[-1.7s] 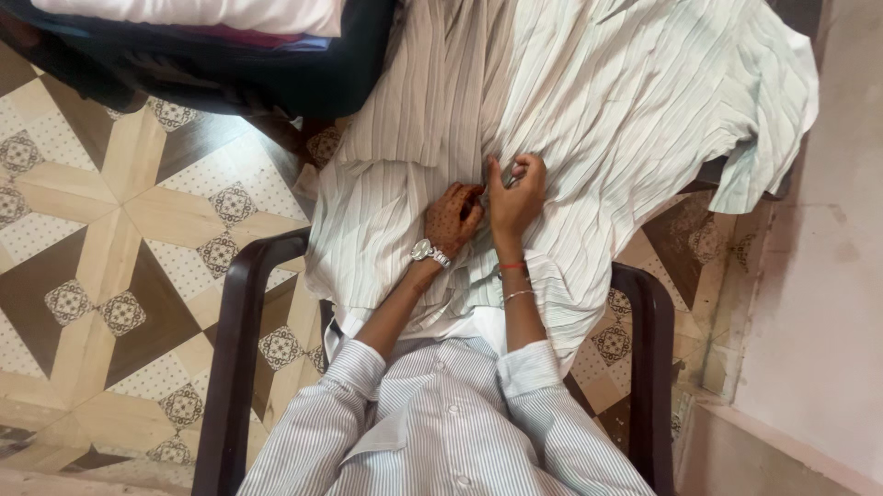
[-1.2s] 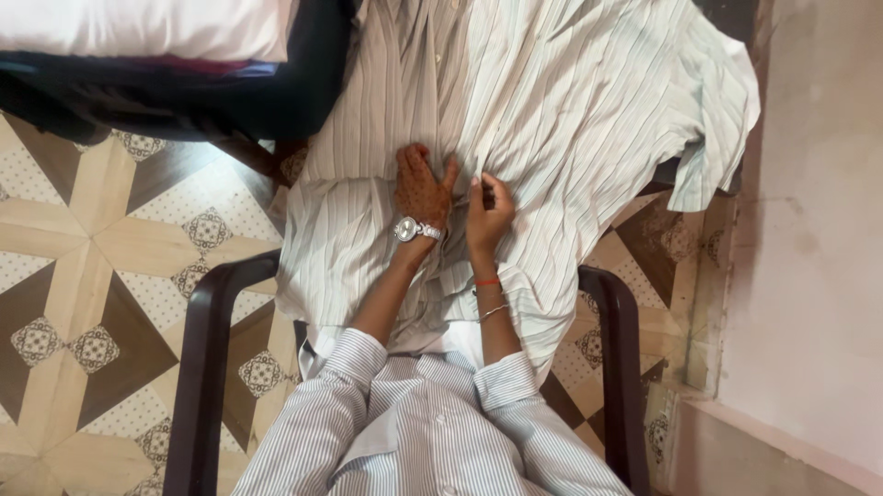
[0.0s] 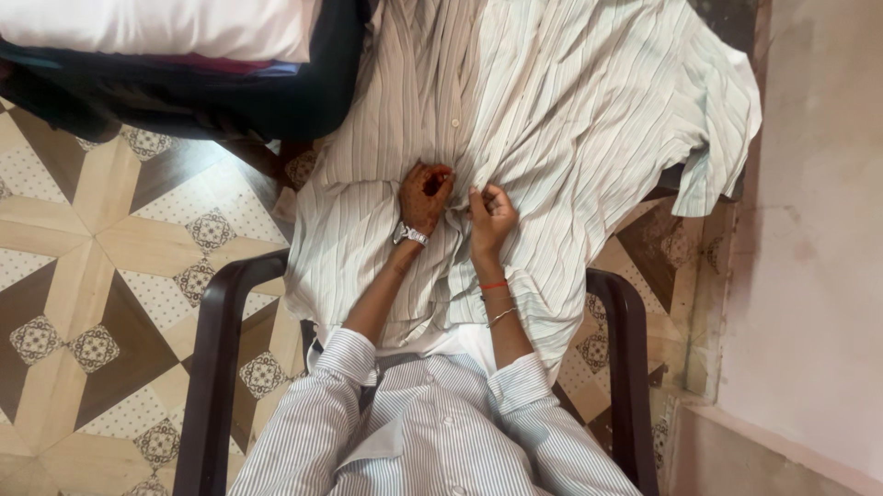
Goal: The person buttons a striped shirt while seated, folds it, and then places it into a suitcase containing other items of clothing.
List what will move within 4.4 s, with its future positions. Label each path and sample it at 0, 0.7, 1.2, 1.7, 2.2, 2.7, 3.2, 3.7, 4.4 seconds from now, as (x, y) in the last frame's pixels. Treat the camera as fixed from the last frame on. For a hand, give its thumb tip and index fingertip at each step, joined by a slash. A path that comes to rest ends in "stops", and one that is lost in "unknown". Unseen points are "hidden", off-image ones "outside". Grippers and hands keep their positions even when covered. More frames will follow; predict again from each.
pale striped button-up shirt: (472, 149) (477, 165) (472, 170) (473, 169) (469, 163) (469, 166) (468, 166) (467, 167) (479, 163)
left hand: (451, 176)/(447, 172) (462, 187)/(462, 184) (458, 187)/(457, 184) (460, 191)/(456, 185) (452, 184)/(451, 183) (452, 185)/(452, 184) (451, 185)/(450, 185) (452, 187)/(450, 188) (459, 197)/(454, 195)
right hand: (474, 189)/(476, 192) (468, 196)/(474, 191) (480, 192)/(473, 191) (461, 196)/(466, 187) (461, 194)/(465, 189) (462, 194)/(465, 189) (463, 196)/(462, 192) (461, 196)/(464, 192) (481, 155)/(492, 152)

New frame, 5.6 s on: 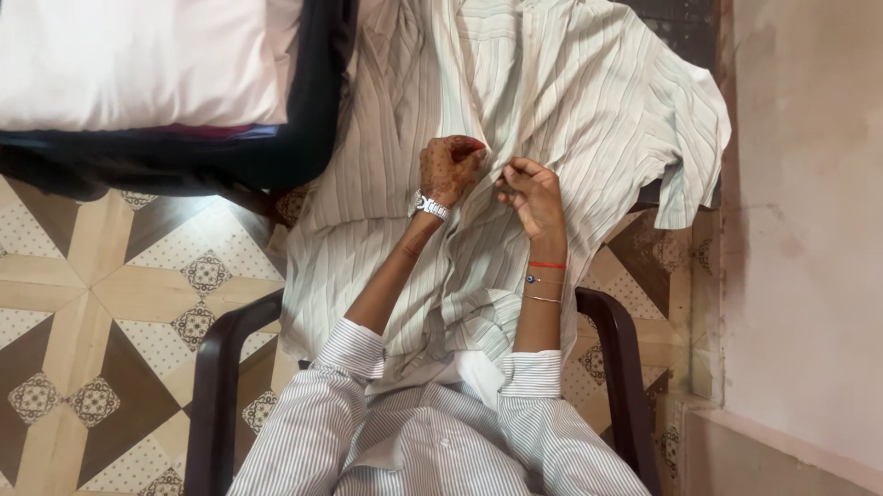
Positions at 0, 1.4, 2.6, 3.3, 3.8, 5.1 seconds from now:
pale striped button-up shirt: (476, 193) (479, 194) (480, 198) (483, 207) stops
left hand: (482, 149)/(481, 146) (486, 147)/(480, 153) (474, 121)/(464, 117) (492, 120)/(484, 125) (491, 121)/(490, 120) (496, 129)/(497, 127)
right hand: (508, 169)/(506, 165) (485, 166)/(489, 159) (499, 130)/(505, 127) (502, 127)/(503, 133) (518, 134)/(519, 132) (507, 133)/(508, 126)

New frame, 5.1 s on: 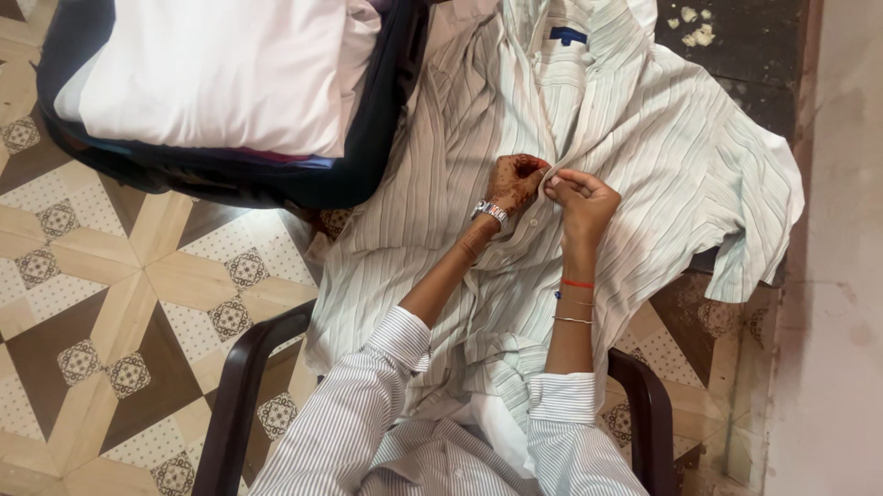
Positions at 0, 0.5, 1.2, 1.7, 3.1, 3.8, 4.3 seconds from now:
left hand: (546, 171)/(547, 169) (557, 170)/(546, 180) (542, 175)/(533, 172) (530, 200)/(524, 202) (544, 159)/(538, 161) (543, 156)/(536, 159) (541, 155)/(538, 166)
right hand: (558, 178)/(560, 171) (552, 178)/(557, 176) (550, 184)/(567, 185) (540, 174)/(551, 177) (552, 161)/(555, 161) (555, 165)/(548, 161) (546, 162)/(545, 162)

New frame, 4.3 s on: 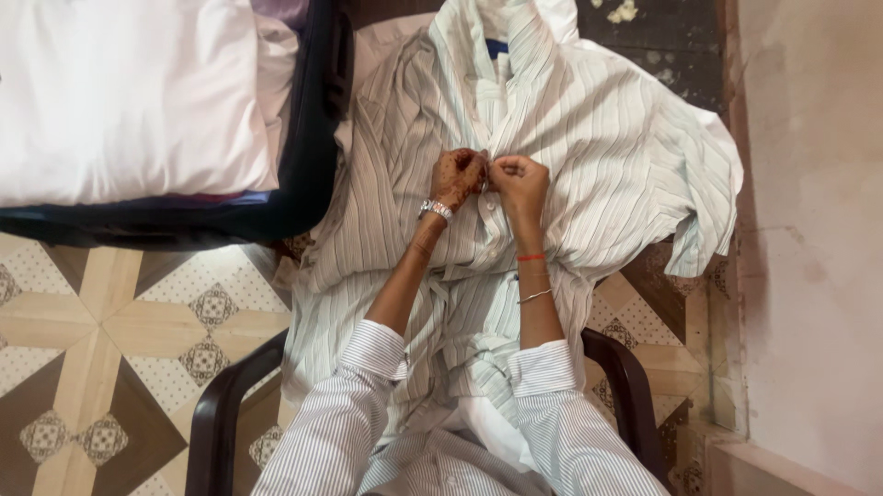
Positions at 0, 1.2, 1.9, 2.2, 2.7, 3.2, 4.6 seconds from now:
left hand: (487, 155)/(487, 167) (492, 130)/(492, 106) (487, 119)/(482, 119) (499, 121)/(496, 120) (497, 121)/(496, 117) (497, 123)/(495, 120) (498, 128)/(496, 134)
right hand: (492, 162)/(492, 163) (506, 137)/(514, 137) (515, 126)/(518, 134) (516, 123)/(514, 123) (513, 126)/(509, 123) (515, 126)/(511, 122) (499, 135)/(500, 132)

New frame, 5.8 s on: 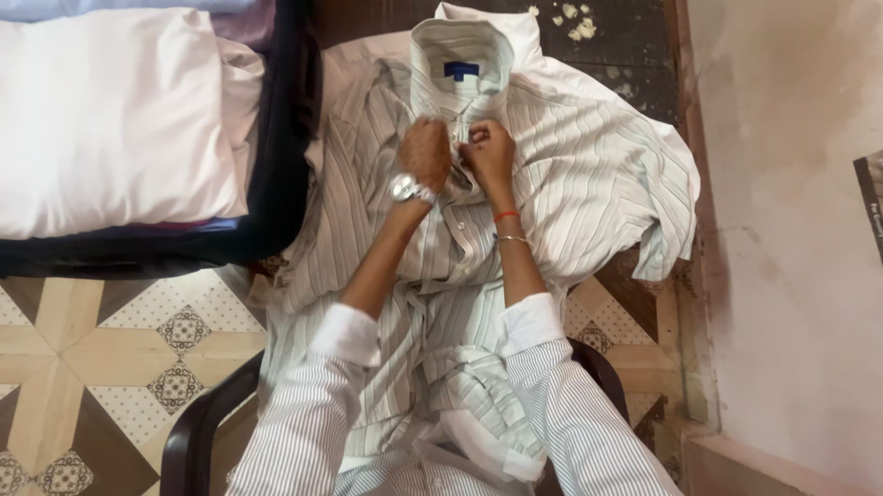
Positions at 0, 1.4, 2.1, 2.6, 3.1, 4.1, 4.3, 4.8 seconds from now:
left hand: (441, 138)/(442, 139) (455, 123)/(446, 124) (437, 119)/(448, 126) (405, 109)/(454, 124) (444, 134)/(448, 136) (458, 145)/(457, 143) (466, 155)/(464, 154) (445, 93)/(434, 86)
right hand: (457, 143)/(469, 134) (466, 133)/(469, 122) (458, 137)/(456, 126) (454, 139)/(457, 128) (458, 138)/(459, 125) (504, 129)/(494, 124) (495, 126)/(498, 120) (492, 146)/(508, 122)

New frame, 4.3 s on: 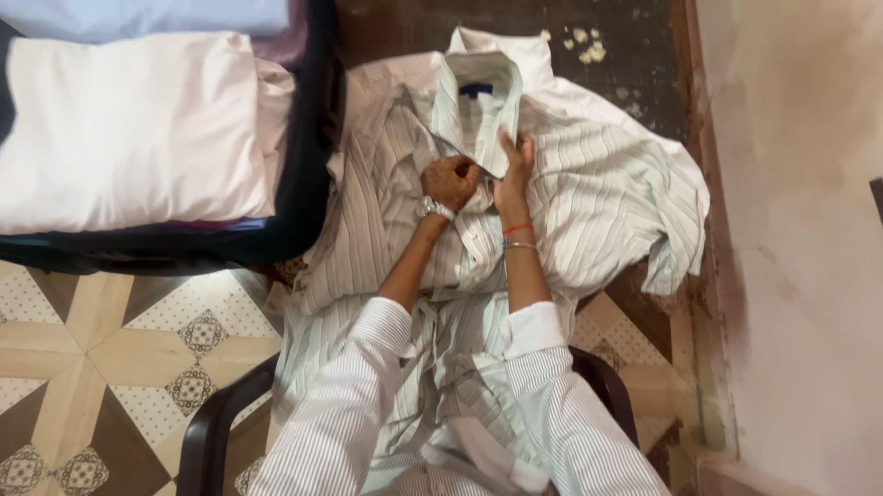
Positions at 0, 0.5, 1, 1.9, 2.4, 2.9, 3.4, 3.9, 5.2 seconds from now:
left hand: (476, 167)/(473, 166) (457, 108)/(446, 101) (442, 122)/(427, 109) (452, 117)/(431, 103) (436, 119)/(419, 143) (460, 145)/(453, 133) (430, 129)/(424, 126) (406, 123)/(419, 114) (431, 165)/(425, 131)
right hand: (504, 139)/(507, 133) (501, 158)/(516, 136) (510, 149)/(513, 139) (537, 131)/(518, 153) (545, 147)/(540, 151) (542, 135)/(535, 128) (550, 133)/(545, 131) (551, 130)/(543, 128) (547, 164)/(531, 160)

